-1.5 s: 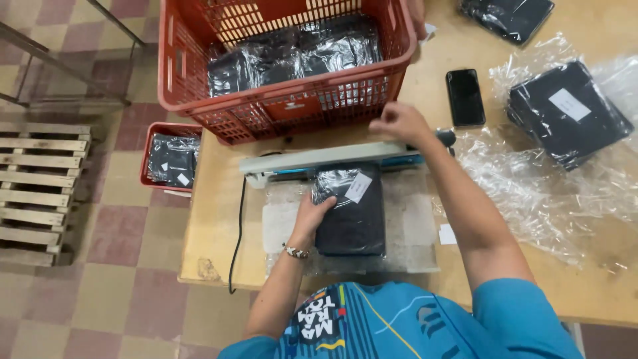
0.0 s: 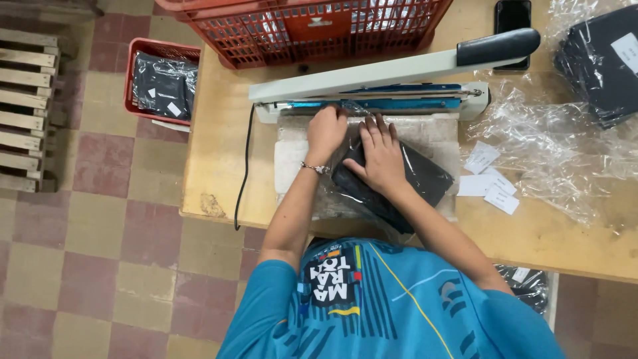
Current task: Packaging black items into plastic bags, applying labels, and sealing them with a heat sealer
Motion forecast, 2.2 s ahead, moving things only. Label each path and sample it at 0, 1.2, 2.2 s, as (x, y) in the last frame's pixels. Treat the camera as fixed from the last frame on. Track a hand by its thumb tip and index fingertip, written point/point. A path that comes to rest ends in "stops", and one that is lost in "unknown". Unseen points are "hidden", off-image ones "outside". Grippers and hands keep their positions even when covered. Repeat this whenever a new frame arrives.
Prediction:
black item in labeled clear plastic bag: (393, 182) (392, 179) (371, 175)
left hand: (345, 114)/(339, 119) (318, 160)/(303, 172) (320, 123)/(309, 122)
right hand: (341, 163)/(361, 125) (371, 145)/(385, 115) (403, 116)/(403, 115)

